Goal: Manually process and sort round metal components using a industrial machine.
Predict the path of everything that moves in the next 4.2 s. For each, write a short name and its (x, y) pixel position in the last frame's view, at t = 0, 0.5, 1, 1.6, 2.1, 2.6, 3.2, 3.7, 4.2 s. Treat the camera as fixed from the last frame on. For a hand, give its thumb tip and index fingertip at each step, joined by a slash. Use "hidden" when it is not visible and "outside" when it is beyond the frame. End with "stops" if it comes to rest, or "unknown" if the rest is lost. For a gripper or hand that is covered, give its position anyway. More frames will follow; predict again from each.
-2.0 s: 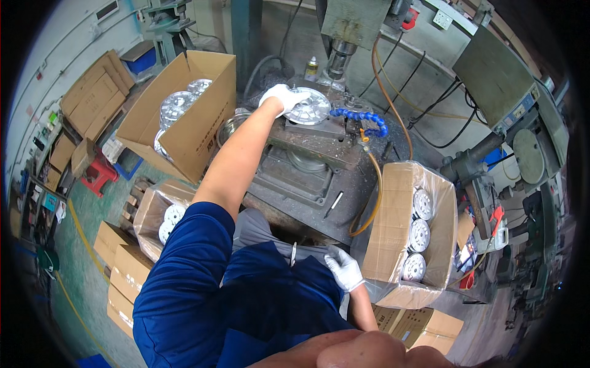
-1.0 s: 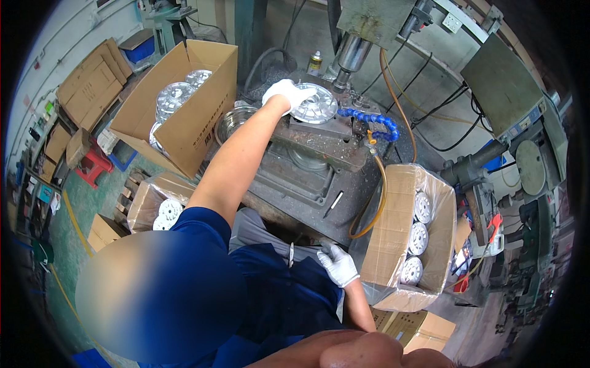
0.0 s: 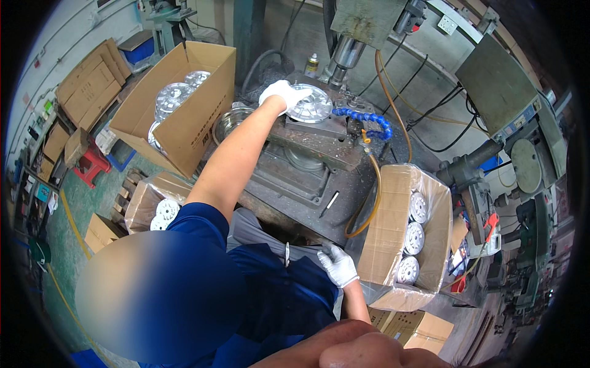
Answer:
round silver metal disc: (308, 103) (309, 100) (206, 175) (422, 216) (414, 207) hidden hidden hidden hidden
round silver metal disc: hidden hidden hidden hidden hidden (169, 212) (175, 210) (167, 215) (281, 217)
left hand: (310, 93)/(287, 88) (301, 78)/(285, 80) (221, 151)/(227, 152) (232, 202)/(235, 212) (159, 251)/(156, 259) (168, 241)/(179, 247) (163, 216)/(170, 216) (162, 227)/(166, 223) (263, 216)/(273, 194)
right hand: (320, 255)/(324, 243) (325, 256)/(330, 245) (320, 259)/(333, 235) (429, 224)/(431, 223) (403, 200)/(410, 201) (435, 225)/(427, 225) (371, 241)/(367, 245) (343, 239)/(341, 243) (285, 211)/(264, 213)

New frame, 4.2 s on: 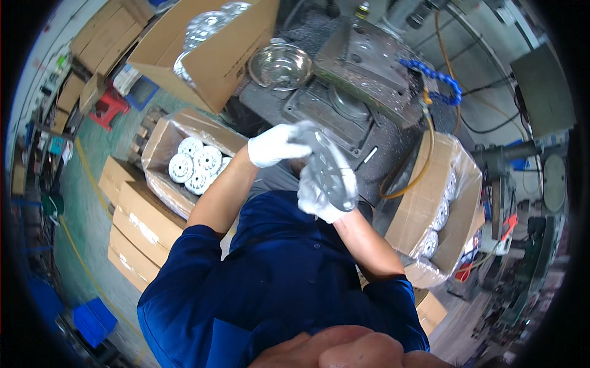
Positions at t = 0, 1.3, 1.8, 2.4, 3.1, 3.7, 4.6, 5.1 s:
round silver metal disc: (326, 166) (360, 50) stops
left hand: (306, 161)/(317, 138) (375, 41)/(342, 28) (374, 41)/(340, 34) (376, 44)/(342, 35) (374, 43)/(341, 34) stops
right hand: (331, 160)/(308, 158) (344, 211)/(341, 210) (356, 208)/(354, 204) (359, 212)/(359, 209) (363, 214)/(364, 210) (366, 212)/(367, 209) (366, 212)/(367, 209) (362, 218)/(365, 213)

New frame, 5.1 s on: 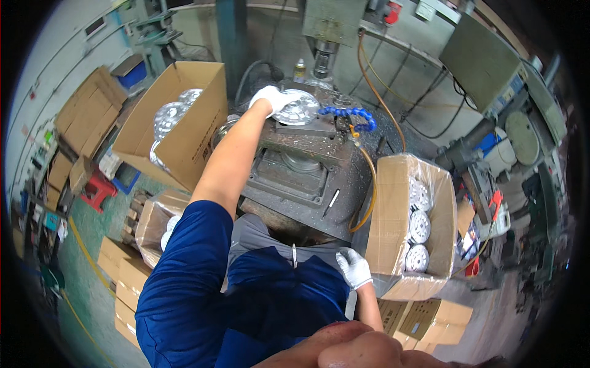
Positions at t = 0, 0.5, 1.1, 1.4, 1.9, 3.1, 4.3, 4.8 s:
round silver metal disc: (295, 107) (288, 108) (284, 108) (295, 108) (294, 109) (293, 110) (208, 154) (406, 219)
left hand: (298, 100)/(277, 100) (291, 97)/(276, 96) (288, 98)/(274, 98) (299, 99)/(278, 100) (297, 100)/(274, 99) (296, 99)/(274, 100) (235, 155)/(237, 142) (279, 213)/(282, 224)
right hand: (339, 255)/(342, 251) (312, 249)/(317, 244) (313, 256)/(302, 260) (319, 257)/(307, 261) (320, 253)/(308, 260) (323, 253)/(309, 257) (312, 268)/(311, 255) (419, 227)/(428, 217)

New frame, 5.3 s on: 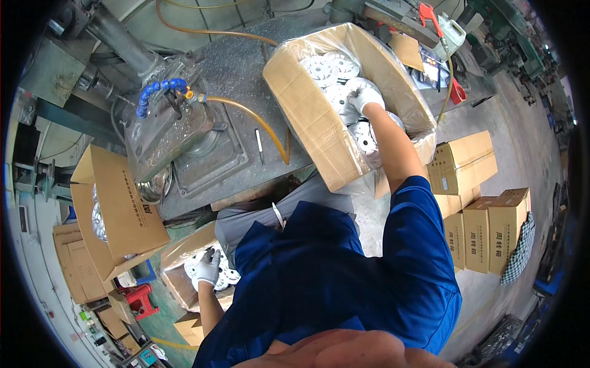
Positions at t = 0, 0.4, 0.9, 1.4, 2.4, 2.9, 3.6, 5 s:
round silver metal disc: hidden hidden (217, 261) (214, 259) (222, 206) (152, 161) (147, 123) (141, 127)
left hand: (217, 251)/(213, 250) (212, 252)/(215, 253) (216, 279)/(226, 274) (206, 266)/(212, 266) (168, 226)/(171, 200) (145, 152)/(128, 152) (143, 111)/(135, 129) (168, 189)/(159, 195)
right hand: (349, 97)/(356, 93) (403, 93)/(398, 86) (306, 192)/(315, 188) (304, 188)/(313, 181) (226, 189)/(221, 185) (252, 202)/(252, 199) (300, 198)/(301, 198) (315, 202)/(319, 196)

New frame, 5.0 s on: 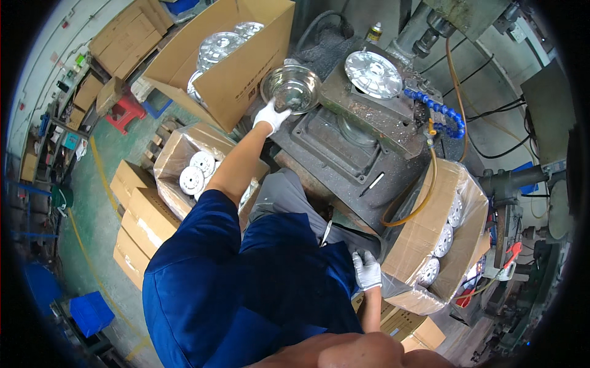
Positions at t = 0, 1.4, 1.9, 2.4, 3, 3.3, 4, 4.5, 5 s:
small thin brush: (283, 104) (322, 63) (283, 98) hidden hidden hidden hidden hidden hidden
left hand: (292, 109)/(276, 99) (304, 71)/(301, 63) (286, 96)/(262, 76) (375, 64)/(346, 49) (376, 64)/(349, 52) (376, 64)/(348, 51) (373, 64)/(348, 51) (376, 64)/(350, 52) (361, 45)/(351, 47)
right hand: (356, 255)/(359, 254) (357, 257)/(361, 255) (358, 260)/(362, 257) (347, 251)/(352, 247) (340, 234)/(329, 233) (345, 229)/(332, 229) stops

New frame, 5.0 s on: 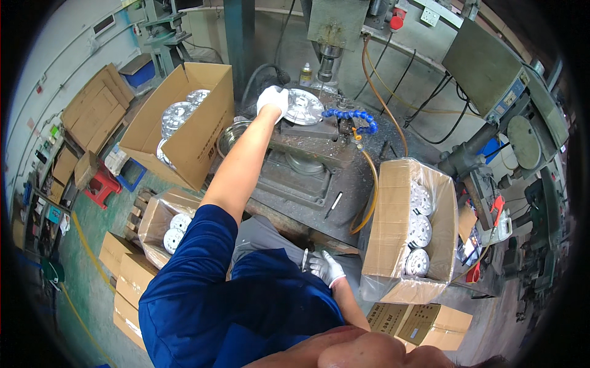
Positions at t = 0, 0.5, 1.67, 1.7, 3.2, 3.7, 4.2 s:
round silver metal disc: (301, 107) (257, 124) (276, 199) (275, 200) (287, 217) (284, 231) (441, 238)
left hand: (287, 89)/(280, 93) (242, 110)/(243, 110) (262, 177)/(271, 177) (265, 178)/(277, 180) (262, 197)/(274, 192) (276, 214)/(289, 201) (271, 228)/(273, 227)
right hand: (324, 251)/(312, 254) (327, 253)/(316, 255) (288, 238)/(293, 210) (283, 242)/(288, 212) (262, 247)/(264, 228) (286, 239)/(303, 214) (447, 228)/(450, 226)

